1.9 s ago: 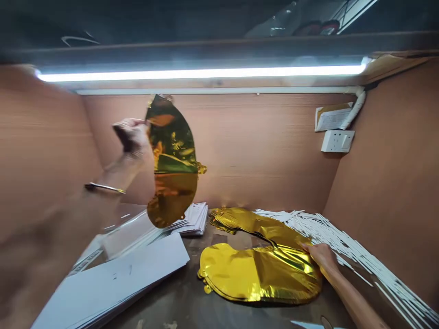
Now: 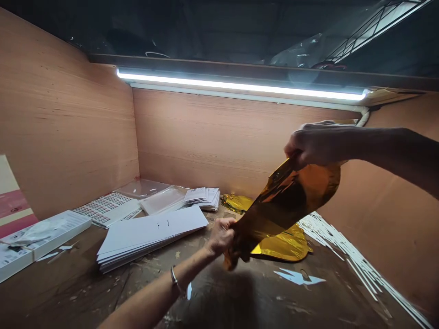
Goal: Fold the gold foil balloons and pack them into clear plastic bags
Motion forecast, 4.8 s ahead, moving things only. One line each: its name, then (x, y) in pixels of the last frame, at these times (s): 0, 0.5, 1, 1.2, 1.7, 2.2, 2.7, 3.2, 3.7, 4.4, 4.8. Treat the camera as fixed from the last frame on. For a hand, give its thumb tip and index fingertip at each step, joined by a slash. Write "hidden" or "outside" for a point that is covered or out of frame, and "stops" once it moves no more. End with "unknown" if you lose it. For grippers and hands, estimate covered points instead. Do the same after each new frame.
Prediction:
gold foil balloon: (283, 203) (251, 291) (251, 295) (269, 308) (255, 294) (246, 304) (250, 315) (248, 298) (251, 287) (257, 297) (249, 289)
left hand: (237, 226)/(242, 231) (196, 232)/(203, 226) (215, 233)/(213, 229) (257, 291)/(260, 292) outside outside outside outside (239, 321)/(251, 301) (244, 310)/(251, 300) (237, 295)/(237, 288)

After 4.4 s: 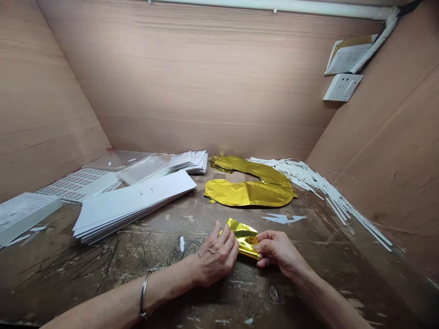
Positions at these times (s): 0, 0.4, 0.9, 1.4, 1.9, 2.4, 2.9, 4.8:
gold foil balloon: (244, 240) (236, 237) (215, 240) (227, 235) (242, 208) (225, 240) (224, 240) hidden
white folding packaging card: hidden hidden (150, 194) (136, 196) (193, 224) (198, 231) (200, 228) hidden
left hand: (232, 253)/(238, 244) (225, 243)/(225, 237) (156, 209)/(153, 199) (142, 205)/(147, 206) (182, 239)/(187, 228) (171, 219)/(154, 204) (182, 209)/(179, 198) (150, 162)/(151, 163)
right hand: (255, 246)/(258, 241) (250, 250)/(238, 241) (222, 227)/(228, 237) (234, 226)/(236, 235) (243, 211)/(242, 212) (233, 234)/(236, 240) (232, 234)/(235, 240) unknown

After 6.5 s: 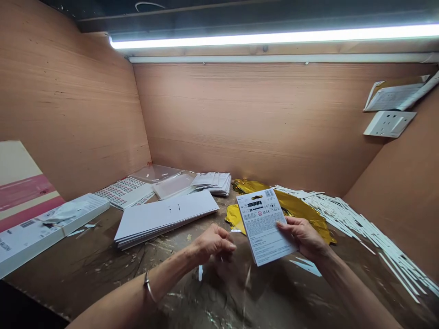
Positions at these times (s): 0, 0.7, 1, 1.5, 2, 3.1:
white folding packaging card: (265, 226) (262, 226) (244, 226) (238, 230) (258, 234) (280, 285)
clear plastic bag: (235, 263) (224, 241) (214, 247) (210, 255) (166, 187) (228, 241)
left hand: (239, 246)/(235, 250) (230, 217)/(225, 225) (227, 225)/(225, 233) (219, 223)/(225, 230) (169, 181)/(167, 187) (230, 222)/(227, 229)
right hand: (278, 224)/(272, 222) (271, 228)/(265, 224) (251, 228)/(247, 226) (247, 232)/(244, 226) (270, 236)/(265, 230) (293, 275)/(277, 273)

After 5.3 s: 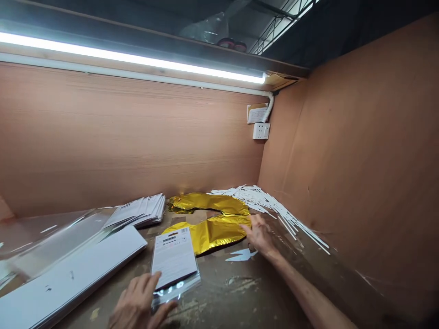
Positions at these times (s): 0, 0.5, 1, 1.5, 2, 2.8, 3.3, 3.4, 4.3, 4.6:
white folding packaging card: (174, 258) (175, 255) (176, 253) (177, 244) (166, 259) (171, 270) (162, 277) (159, 278) (162, 276) (160, 281)
clear plastic bag: (175, 264) (176, 261) (177, 258) (177, 247) (170, 264) (170, 277) (164, 284) (162, 283) (163, 284) (160, 290)
white straw: hidden hidden (291, 220) (208, 254) (193, 261) hidden hidden hidden hidden hidden
right hand: (243, 226)/(247, 221) (289, 217)/(286, 219) (292, 222)/(292, 226) (224, 256)/(236, 269) (199, 256)/(203, 260) (196, 294)/(197, 298) (264, 240)/(253, 234) (249, 252)/(239, 246) (198, 280)/(198, 286) (203, 292)/(191, 302)

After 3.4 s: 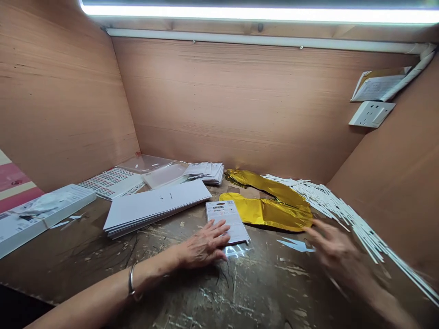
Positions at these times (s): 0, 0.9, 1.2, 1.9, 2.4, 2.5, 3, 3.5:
white folding packaging card: (227, 222) (226, 222) (226, 225) (226, 234) (221, 255) (218, 262) (215, 275) (217, 264)
clear plastic bag: (228, 227) (226, 228) (226, 230) (226, 238) (221, 258) (218, 265) (215, 279) (217, 264)
left hand: (228, 256)/(234, 239) (222, 282)/(233, 247) (219, 282)/(232, 246) (210, 314)/(228, 268) outside/(224, 302) outside/(224, 315) outside (203, 286)/(202, 302)
right hand: (313, 242)/(302, 233) (253, 240)/(251, 244) (258, 250)/(247, 251) (259, 263)/(246, 257) (260, 315)/(244, 287) (261, 327)/(245, 292) outside/(242, 322) (241, 280)/(249, 295)

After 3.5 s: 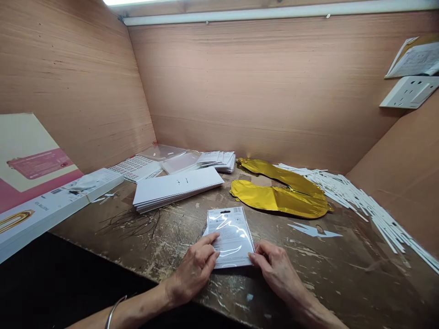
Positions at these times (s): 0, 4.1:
stack of packaged balloons: (216, 161) (265, 164)
left hand: (218, 253)/(217, 266) (208, 165)/(202, 167)
right hand: (252, 252)/(259, 264) (267, 155)/(266, 154)

